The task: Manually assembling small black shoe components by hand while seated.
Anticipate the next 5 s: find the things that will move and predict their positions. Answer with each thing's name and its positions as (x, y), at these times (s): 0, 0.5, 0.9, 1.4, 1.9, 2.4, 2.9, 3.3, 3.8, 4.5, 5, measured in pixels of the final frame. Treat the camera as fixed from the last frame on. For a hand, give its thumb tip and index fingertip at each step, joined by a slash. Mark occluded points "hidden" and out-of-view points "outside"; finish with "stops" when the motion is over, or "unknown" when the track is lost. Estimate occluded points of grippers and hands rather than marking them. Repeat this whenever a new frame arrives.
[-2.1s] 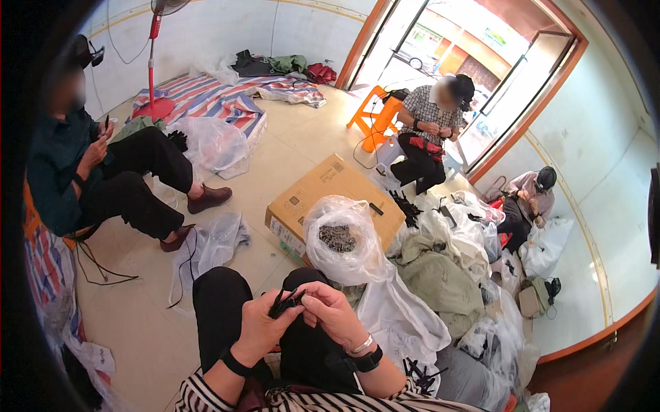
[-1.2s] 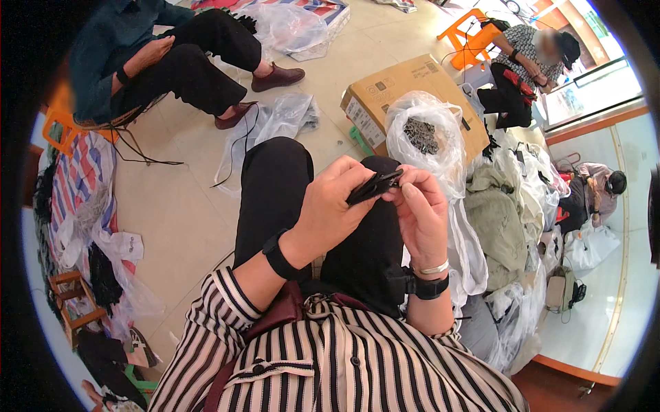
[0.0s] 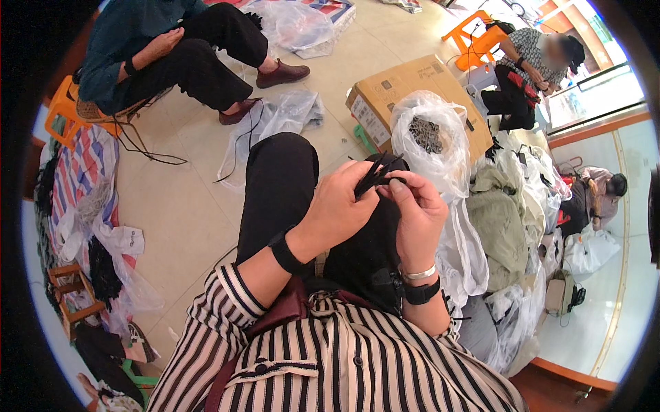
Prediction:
bundle of black straps: (371, 177) (354, 160) (357, 161) (364, 172) (355, 160) (356, 158) (358, 160) (376, 188) (382, 189) (370, 177) (370, 177)
black strap with metal buckle: (393, 180) (375, 184) (380, 180) (386, 180) (377, 177) (382, 192) (390, 187) (395, 190) (401, 192) (401, 188) (401, 186)
left hand: (373, 187)/(380, 173) (374, 182)/(385, 177) (378, 187)/(385, 174) (371, 182)/(383, 174) (364, 181)/(371, 175) (374, 191)/(384, 188) (380, 191)/(380, 188) (377, 196)/(379, 185) (390, 202)/(387, 194) (388, 195)/(388, 188) (387, 192)/(385, 186)
right hand: (396, 183)/(395, 174) (383, 188)/(386, 179) (399, 180)/(397, 172) (406, 182)/(401, 173) (386, 183)/(385, 176) (391, 195)/(393, 186) (406, 181)/(397, 176) (401, 185)/(396, 185) (420, 179)/(408, 174) (422, 180)/(408, 174) (426, 182)/(411, 175)

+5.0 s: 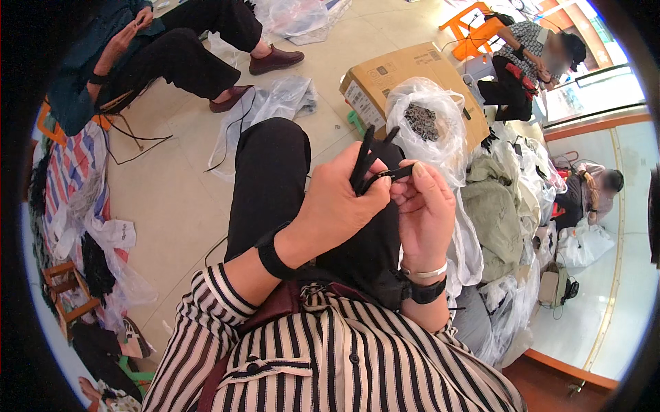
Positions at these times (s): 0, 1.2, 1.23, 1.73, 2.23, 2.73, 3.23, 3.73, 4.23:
bundle of black straps: (365, 163) (364, 150) (365, 150) (371, 163) (382, 183) (370, 160) (363, 153) (364, 151) (368, 161)
black strap with metal buckle: (398, 173) (403, 169) (403, 169) (404, 172) (410, 179) (408, 175) (409, 175) (407, 176) (395, 177)
left hand: (383, 179)/(381, 172) (388, 176)/(387, 173) (389, 176)/(389, 172) (392, 177)/(396, 166) (390, 184)/(390, 173) (395, 182)/(397, 173) (397, 183)/(396, 176) (394, 181)/(395, 175) (384, 177)/(385, 171)
right hand: (424, 169)/(409, 162) (430, 166)/(415, 159) (429, 166)/(414, 160) (427, 166)/(412, 162) (428, 171)/(419, 166) (433, 166)/(420, 161) (433, 168)/(418, 162) (432, 167)/(419, 161) (411, 176)/(408, 172)

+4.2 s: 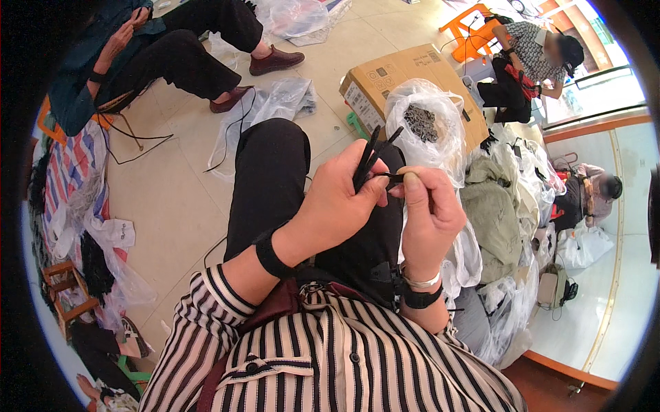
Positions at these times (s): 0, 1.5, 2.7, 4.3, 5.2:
bundle of black straps: (367, 162) (366, 165) (333, 135) (328, 178) (395, 185)
black strap with metal buckle: (394, 178) (394, 201) hidden hidden (415, 264)
left hand: (383, 178)/(383, 172) (389, 199)/(389, 191) (339, 163)/(336, 143) (340, 197)/(347, 168) (408, 210)/(414, 213)
right hand: (410, 177)/(406, 173) (405, 195)/(395, 192) (346, 140)/(339, 135) (359, 190)/(348, 180) (414, 279)/(408, 272)

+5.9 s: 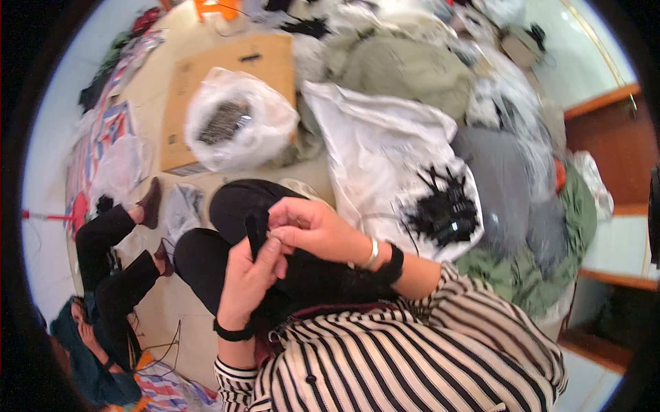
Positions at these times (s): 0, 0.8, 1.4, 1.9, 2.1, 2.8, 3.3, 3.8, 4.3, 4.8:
bundle of black straps: (256, 233) (253, 227) (222, 237) (174, 261) (198, 247) (201, 231) (197, 222) (211, 218) (262, 241) (289, 243)
single black strap: hidden hidden (236, 220) (237, 190) (225, 227) hidden hidden hidden hidden hidden
left hand: (275, 239)/(285, 251) (262, 235)/(268, 239) (221, 237)/(255, 242) (180, 245)/(197, 239) (216, 249)/(225, 230) (213, 227)/(225, 218) (209, 224)/(219, 214) (231, 222)/(239, 213) (286, 252)/(282, 227) (306, 258)/(302, 239)
right hand: (281, 231)/(274, 228) (259, 218)/(257, 220) (242, 201)/(242, 209) (241, 167)/(231, 177) (222, 200)/(214, 206) (263, 114)/(252, 107) (252, 100)/(249, 100) (249, 134)/(241, 132) (253, 217)/(234, 218) (268, 218)/(244, 207)

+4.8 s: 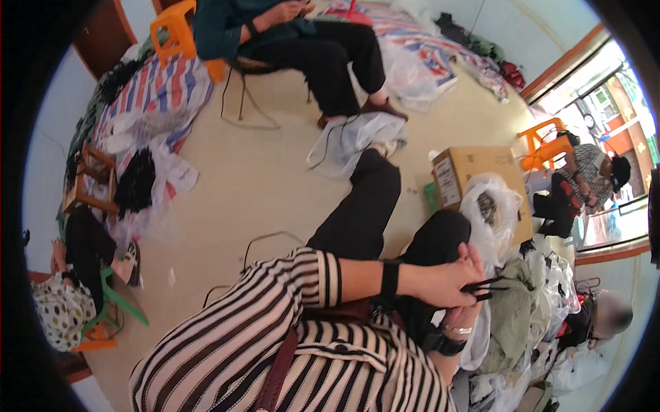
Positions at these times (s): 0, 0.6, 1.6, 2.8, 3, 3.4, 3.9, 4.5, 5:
bundle of black straps: (477, 288) (467, 270) (448, 244) (418, 234) (416, 237) (411, 219) (443, 268) (439, 282) (427, 259)
black strap with metal buckle: hidden hidden hidden (430, 235) (431, 239) (425, 241) (446, 293) (451, 289) (441, 262)
left hand: (471, 301)/(479, 296) (461, 287)/(471, 276) (448, 255)/(447, 257) (429, 240)/(423, 246) (427, 242)/(420, 248) (422, 242)/(416, 246) (442, 283)/(438, 286) (441, 290)/(439, 287) (433, 267)/(425, 269)
right hand: (485, 271)/(472, 246) (470, 254)/(460, 236) (477, 261)/(475, 252) (436, 237)/(431, 233) (444, 237)/(441, 234) (437, 246)/(434, 244) (451, 299)/(451, 297) (460, 289)/(459, 285) (449, 262)/(444, 259)

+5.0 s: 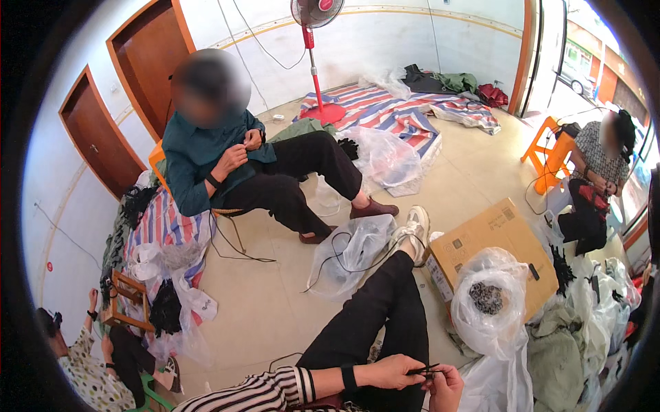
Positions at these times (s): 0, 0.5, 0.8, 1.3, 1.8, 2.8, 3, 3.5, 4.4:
bundle of black straps: (419, 371) (415, 356) (420, 358) (404, 349) (395, 345) (418, 346) (425, 360) (399, 339) (413, 350)
black strap with metal buckle: (433, 372) (428, 356) (429, 359) hidden hidden (437, 362) (443, 361) (434, 348) (417, 357)
left hand: (424, 378)/(419, 379) (422, 360)/(416, 363) (423, 364)/(421, 363) (417, 361)/(415, 364) (411, 357)/(411, 360) (429, 363)/(429, 360) (421, 369)/(426, 349) (415, 350)/(421, 337) (411, 358)/(423, 344)
right hand: (440, 371)/(435, 369) (435, 356)/(431, 349) (435, 358)/(430, 353) (422, 359)/(414, 349) (418, 363)/(412, 351) (453, 362)/(441, 355) (428, 364)/(434, 350) (444, 356)/(445, 351) (421, 360)/(423, 353)

